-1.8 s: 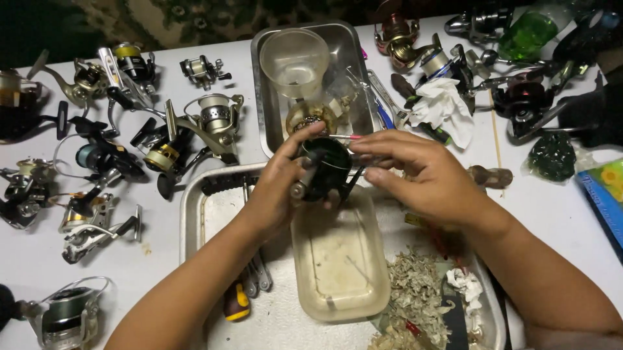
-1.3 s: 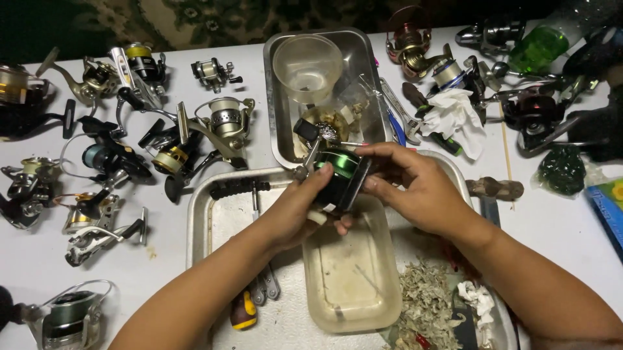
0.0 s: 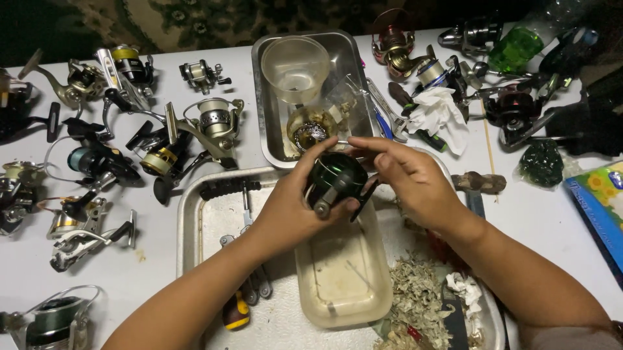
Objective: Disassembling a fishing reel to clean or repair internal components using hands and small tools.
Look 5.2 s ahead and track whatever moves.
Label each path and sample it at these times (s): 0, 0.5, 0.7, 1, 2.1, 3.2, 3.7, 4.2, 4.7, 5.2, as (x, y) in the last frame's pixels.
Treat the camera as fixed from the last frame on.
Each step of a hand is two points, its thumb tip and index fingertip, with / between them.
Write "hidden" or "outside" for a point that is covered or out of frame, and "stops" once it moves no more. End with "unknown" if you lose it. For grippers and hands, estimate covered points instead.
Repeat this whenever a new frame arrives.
spincast reel body with crank handle: (336, 185) (339, 190) (346, 190) (377, 166) (355, 178) (344, 175) (344, 185) (344, 186) stops
green metal reel front cover: (339, 171) (353, 176) (362, 177) (388, 151) (368, 172) (355, 160) (357, 188) (357, 188) (351, 165) (348, 164)
black reel rear cover with cream button: (319, 194) (327, 192) (330, 191) (362, 147) (333, 165) (322, 179) (321, 182) (320, 184) (320, 186) (316, 194)
left hand: (354, 210)/(336, 143) (339, 210)/(335, 156) (342, 212)/(343, 152) (352, 206)/(333, 139) (346, 200)/(336, 132) (331, 176)/(338, 148) (337, 186)/(341, 164) (339, 188)/(341, 168) (339, 192)/(343, 171) (340, 196)/(345, 177)
right hand: (379, 153)/(354, 137) (371, 171)/(347, 142) (361, 186)/(348, 150) (394, 123)/(352, 137) (363, 169)/(362, 152) (366, 153)/(347, 142) (362, 155)/(343, 146) (361, 156)/(341, 145) (361, 159)/(338, 143) (360, 159)/(337, 137)

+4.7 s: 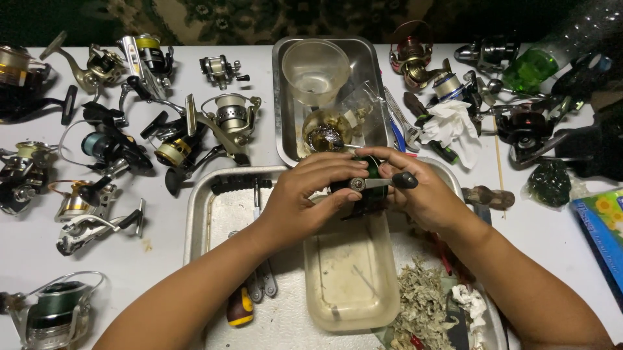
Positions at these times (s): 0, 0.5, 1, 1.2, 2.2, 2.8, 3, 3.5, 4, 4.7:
spincast reel body with crank handle: (362, 191) (364, 193) (364, 193) (363, 191) (353, 193) (354, 182) (359, 182) (360, 181) (360, 184) (354, 177)
green metal reel front cover: (371, 169) (369, 168) (370, 170) (374, 192) (367, 191) (366, 165) (367, 163) (365, 163) (365, 164) (373, 174)
black reel rear cover with cream button: (338, 188) (334, 195) (337, 191) (337, 187) (334, 195) (331, 179) (336, 183) (338, 184) (339, 187) (334, 167)
left hand: (358, 194)/(364, 174) (360, 199)/(366, 180) (360, 197)/(365, 177) (359, 194)/(362, 174) (346, 176)/(348, 161) (353, 186)/(352, 163) (356, 192)/(359, 172) (359, 198)/(359, 175) (356, 198)/(360, 178) (348, 183)/(346, 151)
right hand: (380, 164)/(357, 147) (381, 164)/(357, 141) (380, 167)/(355, 144) (381, 163)/(354, 149) (385, 166)/(364, 173) (388, 187)/(364, 133) (385, 186)/(375, 128) (377, 184)/(367, 149) (377, 186)/(365, 154) (365, 207)/(377, 146)

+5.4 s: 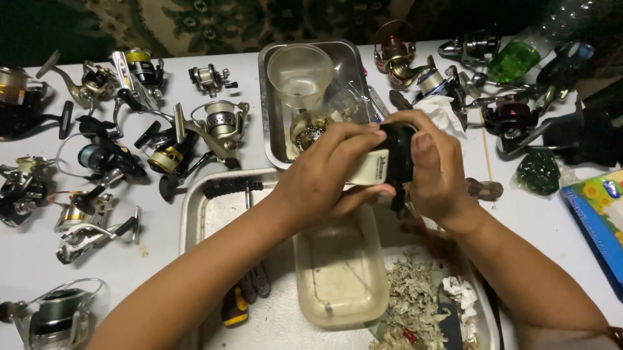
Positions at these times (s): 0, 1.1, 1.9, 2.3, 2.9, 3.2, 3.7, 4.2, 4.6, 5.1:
spincast reel body with crank handle: (395, 165) (336, 173) (326, 177) (327, 172) (305, 162) (297, 158) (293, 152) (303, 154) (316, 166) (337, 175)
green metal reel front cover: (406, 151) (350, 167) (341, 172) (342, 167) (359, 147) (361, 159) (349, 202) (332, 237) (311, 235) (311, 235)
black reel rear cover with cream button: (374, 165) (315, 164) (306, 168) (302, 164) (282, 163) (276, 157) (267, 146) (274, 155) (288, 165) (308, 175)
left hand: (387, 187)/(379, 136) (327, 176)/(323, 151) (317, 179)/(316, 157) (309, 171)/(312, 151) (279, 156)/(289, 138) (264, 145)/(285, 140) (275, 155)/(269, 133) (298, 171)/(280, 139) (313, 182)/(292, 150) (323, 201)/(312, 150)
right hand: (423, 136)/(380, 128) (361, 166)/(344, 155) (347, 197)/(339, 148) (352, 190)/(342, 146) (384, 170)/(369, 119) (391, 178)/(368, 128) (365, 235)/(331, 184) (341, 262)/(316, 223) (344, 196)/(342, 147) (340, 201)/(340, 150)

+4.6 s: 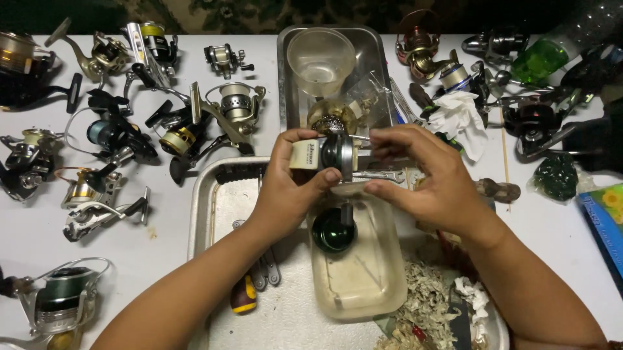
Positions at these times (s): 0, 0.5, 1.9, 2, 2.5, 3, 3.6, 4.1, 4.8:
spincast reel body with crank handle: (339, 157) (361, 168) (370, 166) (370, 165) (371, 164) (370, 166) (379, 158) (396, 154) (418, 154)
black reel rear cover with cream button: (310, 155) (330, 166) (331, 164) (331, 163) (330, 164) (330, 169) (331, 155) (325, 152) (333, 167)
left hand: (336, 174)/(314, 139) (345, 194)/(336, 140) (338, 185)/(335, 138) (338, 186)/(335, 138) (338, 188)/(333, 138) (337, 194)/(332, 150) (341, 189)/(319, 120) (341, 186)/(309, 135) (344, 187)/(318, 153)
right hand: (368, 190)/(369, 139) (361, 195)/(366, 142) (374, 191)/(374, 135) (373, 191)/(373, 135) (375, 190)/(377, 134) (374, 197)/(382, 144) (375, 183)/(398, 153) (382, 175)/(427, 154) (394, 179)/(467, 154)

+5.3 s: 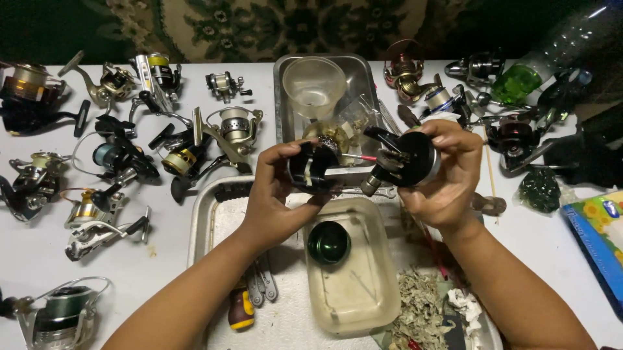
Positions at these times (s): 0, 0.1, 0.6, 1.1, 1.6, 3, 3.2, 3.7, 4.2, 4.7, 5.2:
spincast reel body with crank handle: (405, 159) (400, 159) (388, 174) (394, 172) (389, 175) (384, 162) (383, 164) (381, 172) (381, 176) (378, 178) (394, 153)
black reel rear cover with cream button: (310, 167) (307, 162) (293, 157) (295, 175) (316, 190) (278, 180) (283, 175) (299, 174) (300, 169) (305, 171) (345, 221)
left hand: (330, 197)/(295, 154) (328, 194)/(292, 148) (273, 158)/(298, 132) (267, 162)/(318, 156) (296, 174)/(331, 163) (259, 153)/(287, 160) (263, 152)/(291, 155) (277, 159)/(302, 143) (296, 176)/(302, 145) (306, 189)/(293, 151) (356, 255)/(364, 206)
right hand: (397, 187)/(443, 146) (395, 190)/(431, 139) (413, 189)/(393, 142) (425, 181)/(391, 138) (421, 187)/(386, 145) (409, 169)/(384, 131) (407, 172)/(382, 134) (404, 182)/(380, 144) (406, 186)/(380, 149) (403, 186)/(379, 151) (422, 156)/(398, 133)

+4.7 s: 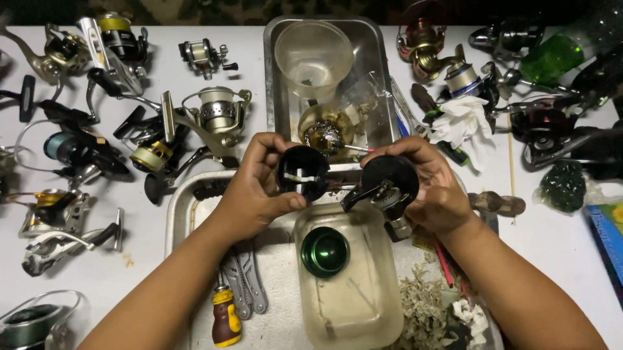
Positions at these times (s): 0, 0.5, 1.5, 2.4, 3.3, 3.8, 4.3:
spincast reel body with crank handle: (388, 185) (411, 157) (406, 165) (365, 178) (358, 177) (356, 171) (353, 168)
black reel rear cover with cream button: (302, 174) (350, 252) (378, 287) (370, 296) stops
left hand: (303, 202)/(287, 149) (362, 296)/(374, 236) (383, 337)/(393, 294) (362, 222)/(355, 160) (345, 210)/(347, 136) (351, 209)/(339, 128) (349, 198)/(330, 124)
right hand: (418, 197)/(390, 150) (446, 165)/(416, 130) (442, 183)/(417, 134) (373, 212)/(399, 169) (384, 189)/(373, 143) (386, 177)/(367, 135) (383, 176)/(364, 139)

